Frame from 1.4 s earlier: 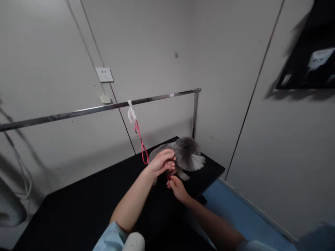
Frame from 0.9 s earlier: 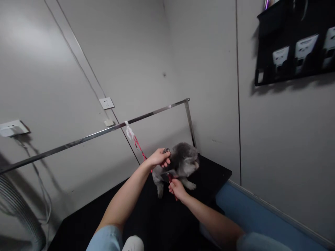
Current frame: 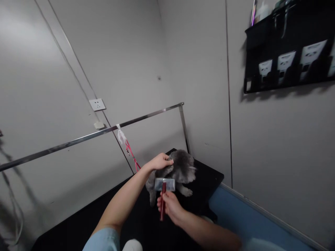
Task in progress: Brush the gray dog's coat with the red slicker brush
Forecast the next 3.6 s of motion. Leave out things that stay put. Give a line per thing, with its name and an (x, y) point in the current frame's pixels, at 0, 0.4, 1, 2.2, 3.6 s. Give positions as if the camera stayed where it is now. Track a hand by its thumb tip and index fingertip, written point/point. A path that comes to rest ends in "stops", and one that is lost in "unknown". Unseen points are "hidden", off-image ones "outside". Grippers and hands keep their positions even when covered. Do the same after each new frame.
red slicker brush: (164, 191) (172, 184) (173, 183) (177, 196) (178, 191)
left hand: (176, 162)/(168, 167) (180, 168)/(171, 169) (183, 170)/(175, 172) (186, 173)/(177, 175) (176, 167)/(174, 170)
right hand: (164, 187)/(163, 188) (166, 190)/(166, 189) (170, 191)/(169, 190) (176, 194)/(174, 196) (181, 189)/(182, 189)

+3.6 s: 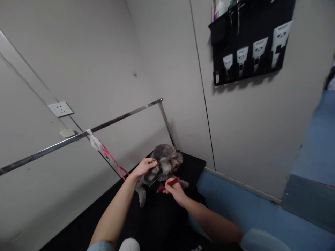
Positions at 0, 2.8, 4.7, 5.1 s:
red slicker brush: (163, 186) (169, 219) (150, 210) (143, 235)
gray dog: (158, 169) (126, 213) hidden (131, 205)
left hand: (158, 164)/(158, 167) (144, 211)/(151, 215) unknown
right hand: (166, 183)/(167, 184) (165, 213)/(167, 216) (149, 220)/(150, 217) (141, 229)/(143, 231)

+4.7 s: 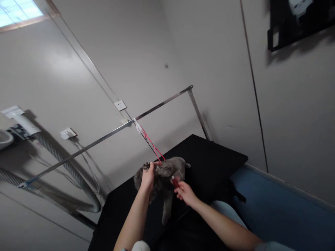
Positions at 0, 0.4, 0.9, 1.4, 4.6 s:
red slicker brush: (174, 183) (169, 198) (165, 183) (165, 198) outside
gray dog: hidden (160, 173) (155, 172) (154, 177) (144, 199)
right hand: (173, 189)/(175, 188) (168, 194)/(169, 195) (168, 193)/(169, 194) (169, 200)/(170, 203) (147, 246)/outside

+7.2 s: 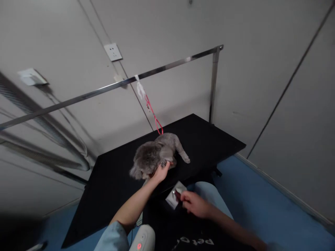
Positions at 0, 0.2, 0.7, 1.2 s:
red slicker brush: (178, 196) (169, 166) (159, 178) (159, 179)
right hand: (183, 201)/(181, 199) (175, 175)/(171, 171) (173, 176)/(168, 175) (170, 176)/(169, 178)

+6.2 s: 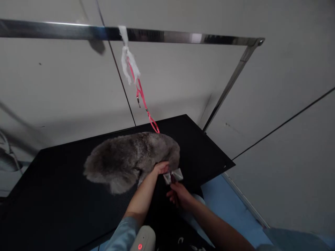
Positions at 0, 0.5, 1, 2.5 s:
red slicker brush: (173, 181) (177, 171) (174, 202) (176, 204)
gray dog: hidden hidden (137, 155) (150, 153)
right hand: (170, 180)/(170, 182) (172, 181)/(173, 183) (173, 197)/(174, 203) (176, 216)/(176, 215)

